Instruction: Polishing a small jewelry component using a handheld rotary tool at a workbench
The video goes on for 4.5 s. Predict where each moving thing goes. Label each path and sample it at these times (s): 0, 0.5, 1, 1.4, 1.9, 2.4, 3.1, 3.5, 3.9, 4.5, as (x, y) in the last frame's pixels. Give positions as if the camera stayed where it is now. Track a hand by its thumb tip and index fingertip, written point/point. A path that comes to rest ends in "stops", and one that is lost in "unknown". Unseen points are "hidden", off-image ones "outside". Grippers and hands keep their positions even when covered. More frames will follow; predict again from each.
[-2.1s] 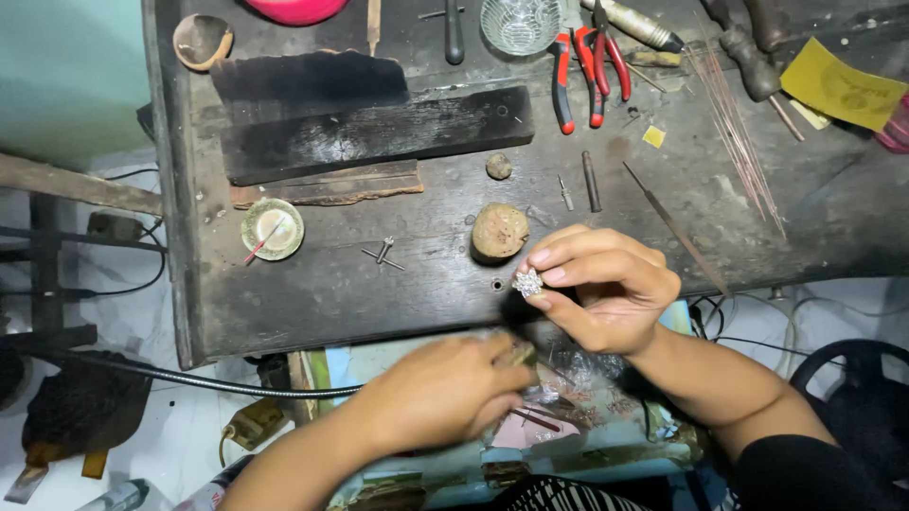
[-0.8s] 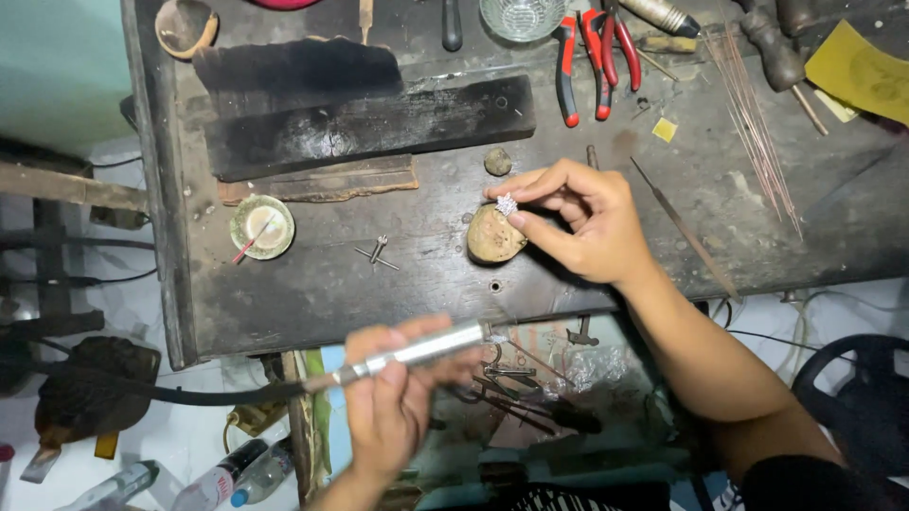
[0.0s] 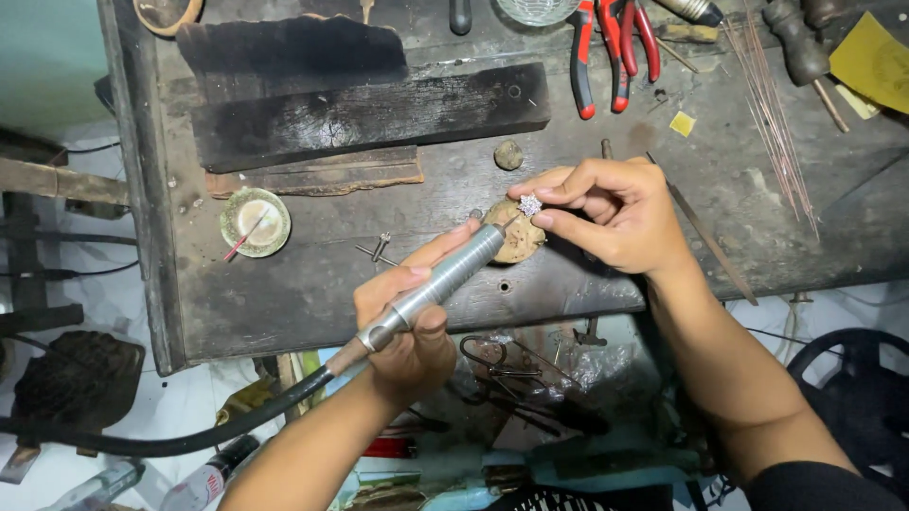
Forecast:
flower-shaped jeweled ring: (530, 204) (530, 205) (531, 206) (530, 205) (529, 205) (530, 205) (566, 226) (574, 253) (570, 256) (566, 257)
silver rotary tool with flexible shaft: (433, 287) (433, 279) (456, 294) (477, 295) (442, 267) (485, 314) (435, 339) (441, 373) (440, 382) (445, 380)
left hand: (432, 319)/(418, 279) (427, 309)/(414, 274) (485, 318)/(451, 284) (527, 321)/(484, 279) (478, 278)/(439, 242) (523, 335)/(482, 305) (438, 371)/(434, 322) (426, 362)/(469, 303) (419, 372)/(468, 312) (423, 365)/(467, 313)
right hand: (534, 219)/(540, 202) (535, 219)/(541, 204) (533, 206)/(546, 219) (532, 208)/(547, 220) (533, 207)/(548, 219) (533, 206)/(547, 221) (564, 236)/(570, 210) (575, 265)/(583, 244) (570, 267)/(579, 246) (565, 271)/(576, 247)

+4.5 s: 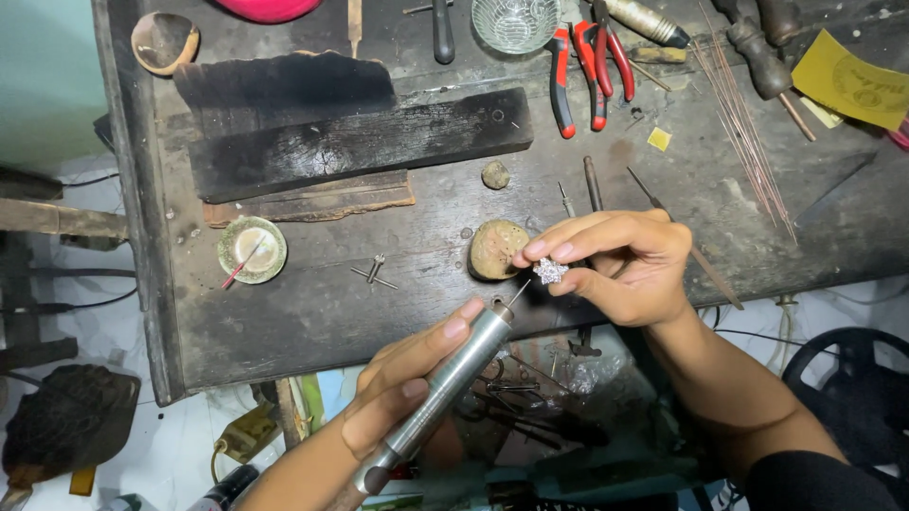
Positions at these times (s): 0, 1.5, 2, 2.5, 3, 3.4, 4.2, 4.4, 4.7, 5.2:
flower-shaped jeweled ring: (550, 270) (518, 219) stops
silver rotary tool with flexible shaft: (439, 393) (433, 303) (431, 300) (443, 301) (458, 303) (420, 277) stops
left hand: (417, 379)/(458, 328) (449, 333)/(420, 290) (445, 331)/(422, 288) (472, 327)/(436, 288) (493, 328)/(454, 290) (415, 299)/(398, 266) stops
right hand: (550, 283)/(559, 259) (521, 223)/(523, 215) (522, 227)/(524, 219) (522, 219)/(536, 227) (523, 219)/(537, 228) (525, 220)/(532, 222) stops

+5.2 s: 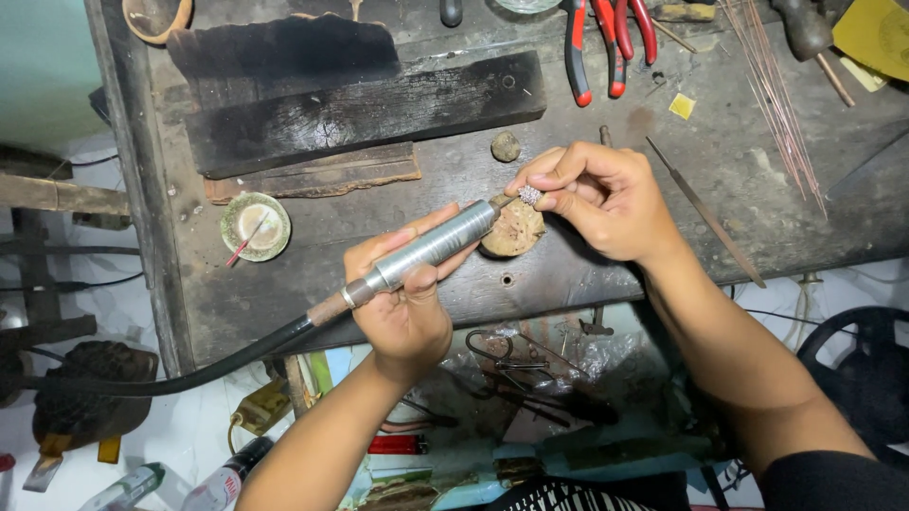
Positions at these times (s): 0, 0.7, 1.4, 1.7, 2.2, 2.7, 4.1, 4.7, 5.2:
flower-shaped jeweled ring: (530, 193) (519, 189) (506, 184) (602, 244) (617, 278) (606, 269) (585, 281) stops
silver rotary tool with flexible shaft: (426, 251) (469, 272) (336, 286) (463, 249) (500, 266) (505, 259) stops
left hand: (417, 274)/(402, 241) (517, 291)/(471, 250) (325, 291)/(388, 260) (480, 278)/(483, 267) (508, 292)/(518, 279) stops
right hand: (533, 196)/(540, 196) (533, 194)/(548, 203) (510, 194)/(494, 171) (601, 264)/(606, 227) (621, 323)/(614, 259) (586, 321)/(598, 253) (564, 312)/(608, 263) (561, 307)/(605, 265) (556, 316)/(604, 266)

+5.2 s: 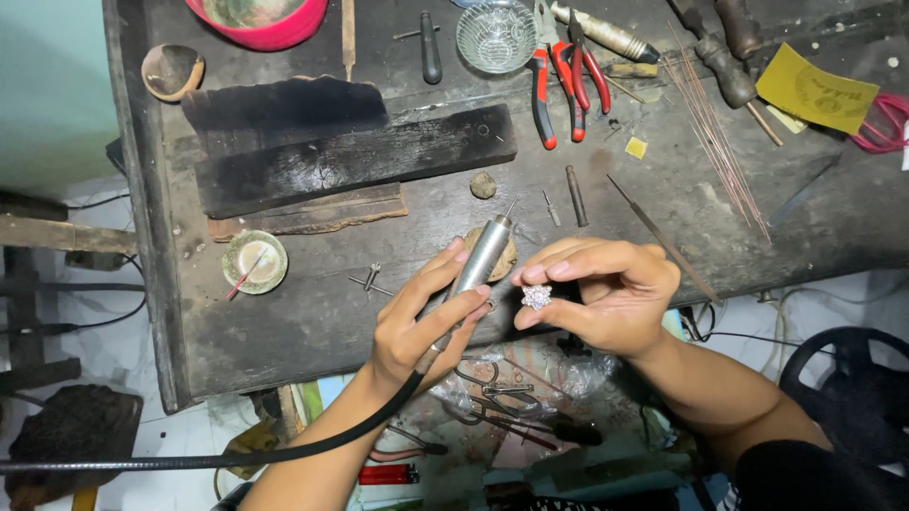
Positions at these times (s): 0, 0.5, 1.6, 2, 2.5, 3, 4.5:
flower-shaped jeweled ring: (535, 295) (534, 293) (528, 285) (523, 287) (490, 304) (477, 312) (484, 286)
silver rotary tool with flexible shaft: (472, 278) (471, 277) (469, 279) (469, 280) (468, 281) (473, 282) (493, 275)
left hand: (482, 304)/(488, 294) (483, 303)/(489, 294) (486, 305)/(488, 291) (482, 311)/(483, 289) (476, 319)/(486, 297) (475, 322)/(495, 300) (499, 301)/(507, 267)
right hand: (517, 324)/(554, 280) (517, 318)/(553, 280) (511, 304)/(544, 271) (505, 306)/(536, 273) (479, 325)/(494, 289) (472, 330)/(481, 287) outside

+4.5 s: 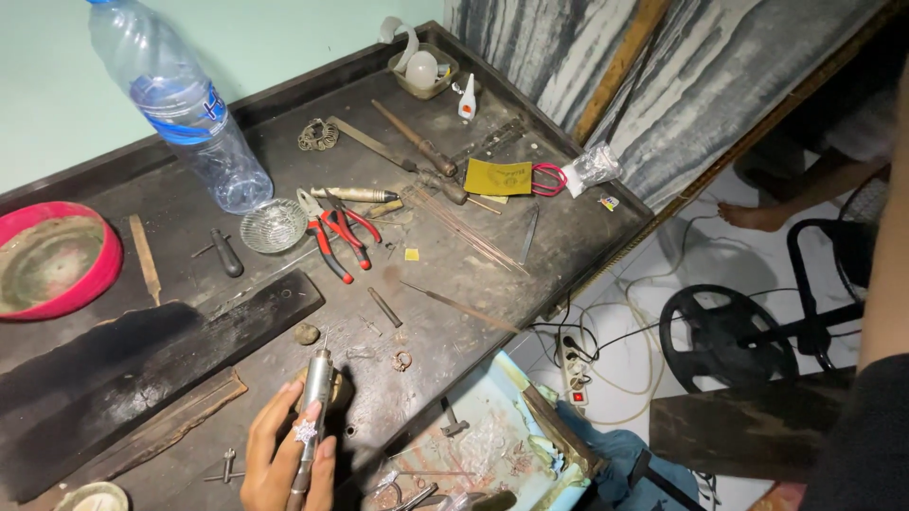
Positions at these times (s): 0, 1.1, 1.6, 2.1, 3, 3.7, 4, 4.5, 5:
flower-shaped jeweled ring: (305, 431) (303, 435) (307, 431) (312, 409) (306, 405) (334, 417) stops
silver rotary tool with flexible shaft: (310, 419) (309, 424) (311, 420) (308, 397) (288, 452) (302, 429) stops
left hand: (325, 436)/(319, 405) (325, 437)/(317, 409) (327, 440)/(319, 408) (318, 424)/(316, 391) (322, 477)/(318, 435) (322, 461)/(317, 421) stops
right hand: (811, 60)/(899, 31) (852, 205)/outside unknown

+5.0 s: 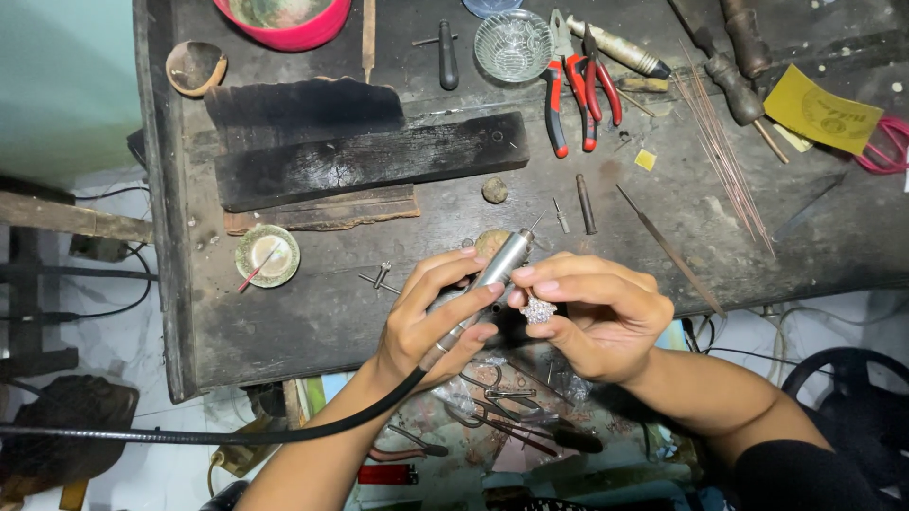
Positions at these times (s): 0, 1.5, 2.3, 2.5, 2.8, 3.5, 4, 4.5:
right hand: (528, 330)/(538, 298) (525, 329)/(535, 297) (516, 333)/(524, 295) (515, 333)/(523, 296) stops

